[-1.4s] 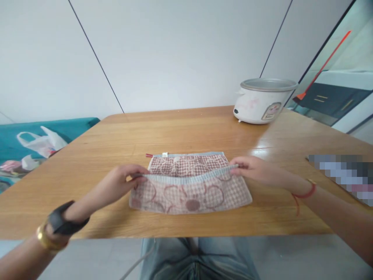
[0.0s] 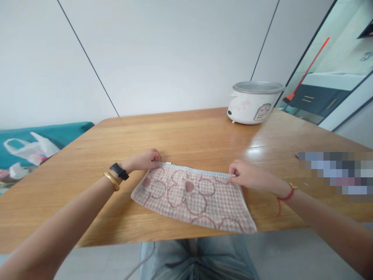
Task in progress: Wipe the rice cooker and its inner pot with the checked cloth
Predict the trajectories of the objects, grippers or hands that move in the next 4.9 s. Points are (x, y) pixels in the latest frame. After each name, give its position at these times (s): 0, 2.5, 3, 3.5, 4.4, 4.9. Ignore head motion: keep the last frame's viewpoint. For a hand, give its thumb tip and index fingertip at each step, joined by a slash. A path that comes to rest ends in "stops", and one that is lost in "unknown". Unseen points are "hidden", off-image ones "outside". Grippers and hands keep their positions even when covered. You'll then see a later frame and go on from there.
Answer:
pink checked cloth: (192, 196) (258, 132) (261, 132) stops
right hand: (230, 180)/(232, 178) (247, 140)/(248, 133) (248, 144)/(254, 138) (249, 143)/(254, 137) (225, 145)/(224, 143) (224, 146)/(222, 147)

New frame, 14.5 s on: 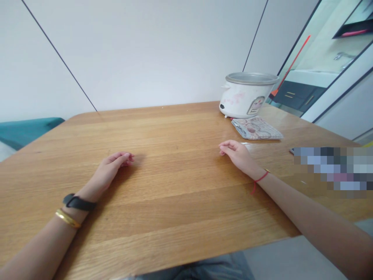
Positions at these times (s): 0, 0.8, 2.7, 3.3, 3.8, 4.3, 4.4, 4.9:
pink checked cloth: (256, 128) (256, 128) hidden (266, 131) stops

